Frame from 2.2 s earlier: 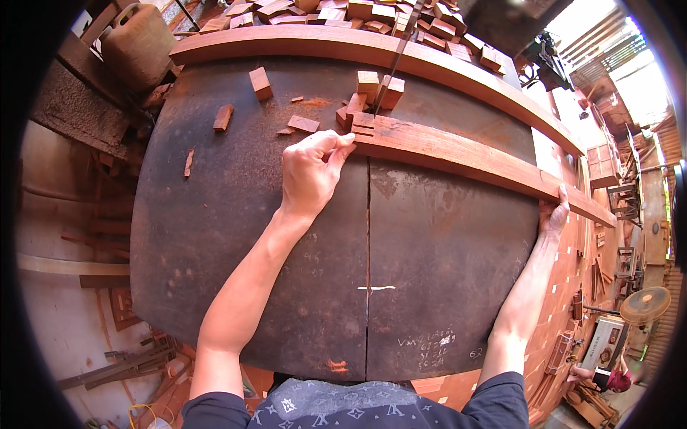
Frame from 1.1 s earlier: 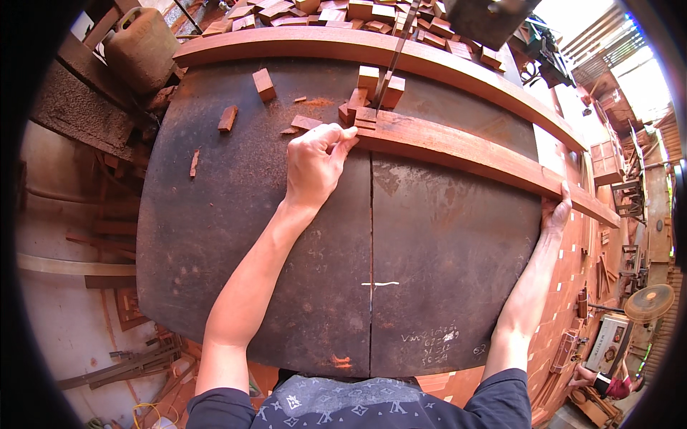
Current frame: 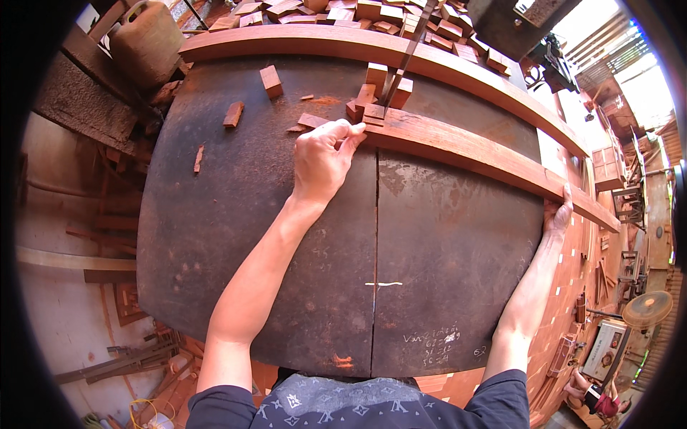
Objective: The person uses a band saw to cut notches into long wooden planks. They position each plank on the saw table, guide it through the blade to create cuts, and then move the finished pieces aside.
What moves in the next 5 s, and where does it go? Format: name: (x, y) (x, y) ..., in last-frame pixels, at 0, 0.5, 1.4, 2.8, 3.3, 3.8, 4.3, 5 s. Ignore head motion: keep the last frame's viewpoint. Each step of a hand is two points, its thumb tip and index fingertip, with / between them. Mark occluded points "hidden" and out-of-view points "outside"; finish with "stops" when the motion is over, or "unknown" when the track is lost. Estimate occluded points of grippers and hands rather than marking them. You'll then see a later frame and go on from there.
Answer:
long reddish wooden plank: (496, 159) (498, 160) (564, 240) (153, 308) (278, 296) (388, 317) (399, 318) (438, 230)
left hand: (362, 132)/(359, 129) (361, 131)/(360, 126) (381, 245)/(379, 233) unknown
right hand: (568, 184)/(564, 177) (567, 183)/(563, 176) (644, 272)/(641, 228) (462, 281)/(505, 278) (483, 282)/(507, 271) (514, 302)/(542, 269) (518, 301)/(542, 271) (541, 235)/(561, 210)

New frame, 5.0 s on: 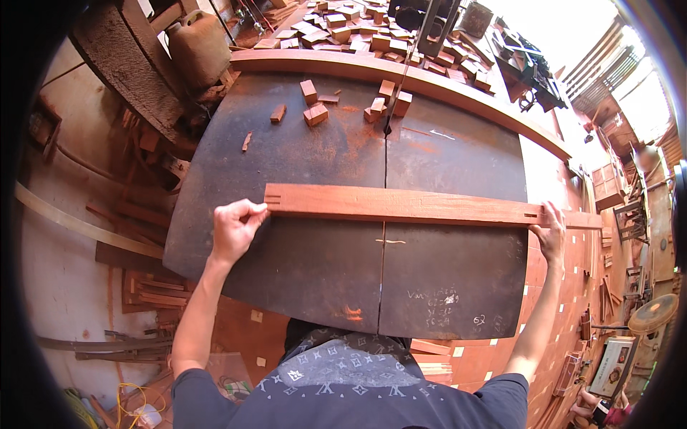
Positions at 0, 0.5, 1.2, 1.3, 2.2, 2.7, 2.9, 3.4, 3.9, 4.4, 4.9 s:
long reddish wooden plank: (435, 207) (436, 209) (487, 174) (484, 173) (483, 165) (480, 163) stops
left hand: (265, 208)/(261, 211) (268, 218)/(266, 219) (367, 155)/(366, 155) (367, 156)/(364, 155) (373, 143)/(369, 142) stops
right hand: (530, 226)/(547, 202) (538, 206)/(532, 207) (555, 184)/(548, 178) stops

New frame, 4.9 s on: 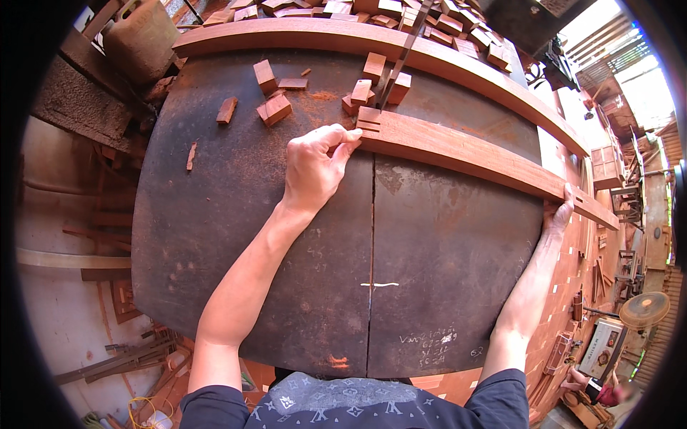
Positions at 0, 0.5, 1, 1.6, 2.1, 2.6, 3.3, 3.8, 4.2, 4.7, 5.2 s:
long reddish wooden plank: (491, 159) (491, 159) (493, 159) (493, 158) (494, 156) (493, 156) (497, 158) (497, 163) (505, 189) (523, 188) (533, 260)
left hand: (355, 140)/(352, 138) (355, 140)/(351, 138) (354, 137)/(350, 135) (357, 132)/(357, 126) (358, 130)/(357, 124) (358, 129)/(357, 123) (356, 131)/(354, 128) (355, 136)/(351, 133) (375, 203)/(356, 188) (432, 220)/(432, 182) (514, 323)/(488, 325)
right hand: (568, 185)/(563, 177) (569, 183)/(564, 174) (567, 184)/(564, 172) (567, 184)/(565, 174) (569, 180)/(563, 172) (568, 181)/(563, 174) (568, 181)/(565, 173) (566, 185)/(565, 175) (562, 187)/(551, 182) (545, 176)/(540, 173) (549, 226)/(540, 220)

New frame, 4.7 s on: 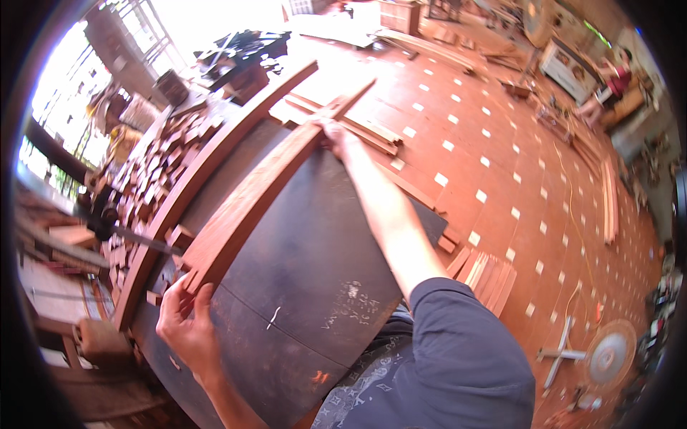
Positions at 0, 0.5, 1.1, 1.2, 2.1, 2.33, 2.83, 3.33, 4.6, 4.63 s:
long reddish wooden plank: (277, 169) (349, 172) (468, 240) (462, 254) (459, 267) (466, 269) (488, 270) (459, 233) (351, 118) (352, 117)
left hand: (204, 284)/(186, 277) (276, 263)/(260, 287) (463, 287)/(447, 265) (463, 298)/(441, 286) (439, 338)/(421, 330) (451, 338)/(436, 328) (413, 255)/(409, 232) (412, 215)/(389, 213) (423, 235)/(405, 231) (421, 231)/(404, 227)
right hand: (311, 120)/(315, 120) (365, 126)/(359, 132) (466, 205)/(465, 207) (457, 220)/(458, 222) (442, 276)/(436, 281) (451, 289)/(450, 295) (488, 314)/(497, 317) (483, 290)/(490, 292) (388, 142)/(386, 140) (390, 143)/(389, 141)

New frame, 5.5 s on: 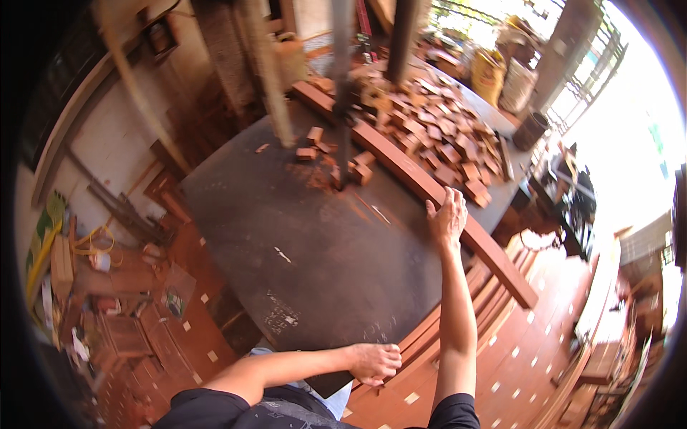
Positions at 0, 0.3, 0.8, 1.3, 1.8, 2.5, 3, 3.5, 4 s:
long reddish wooden plank: (425, 187) (403, 169) (439, 195) (470, 320) (395, 338) (331, 305) (319, 292) (333, 294) (410, 268)
left hand: (381, 383)/(384, 373) (385, 384)/(389, 374) (384, 384)/(386, 373) (378, 385)/(381, 378) (340, 310)/(358, 291) (262, 248)/(269, 228) (239, 225)/(238, 223) (254, 221)/(251, 219) (320, 196)/(315, 193)
right hand: (430, 202)/(448, 190) (398, 182)/(420, 173) (437, 216)/(462, 217) (471, 374)/(494, 376) (426, 404)/(432, 409) (421, 375)/(435, 368) (426, 380)/(447, 382) (437, 366)/(432, 355) (496, 326)/(495, 317)

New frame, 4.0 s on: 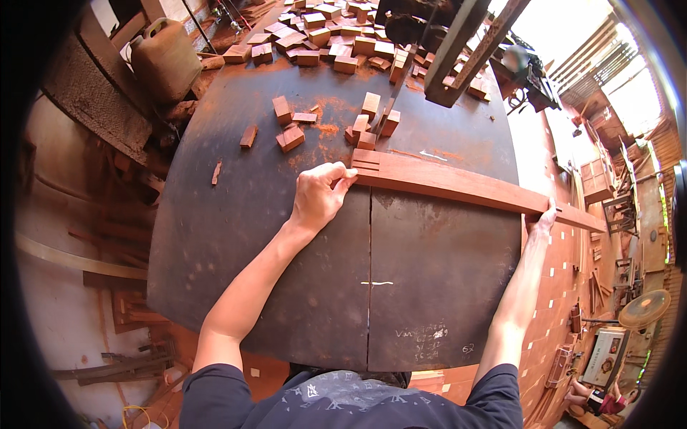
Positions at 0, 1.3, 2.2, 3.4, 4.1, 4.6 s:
long reddish wooden plank: (488, 191) (474, 182) stops

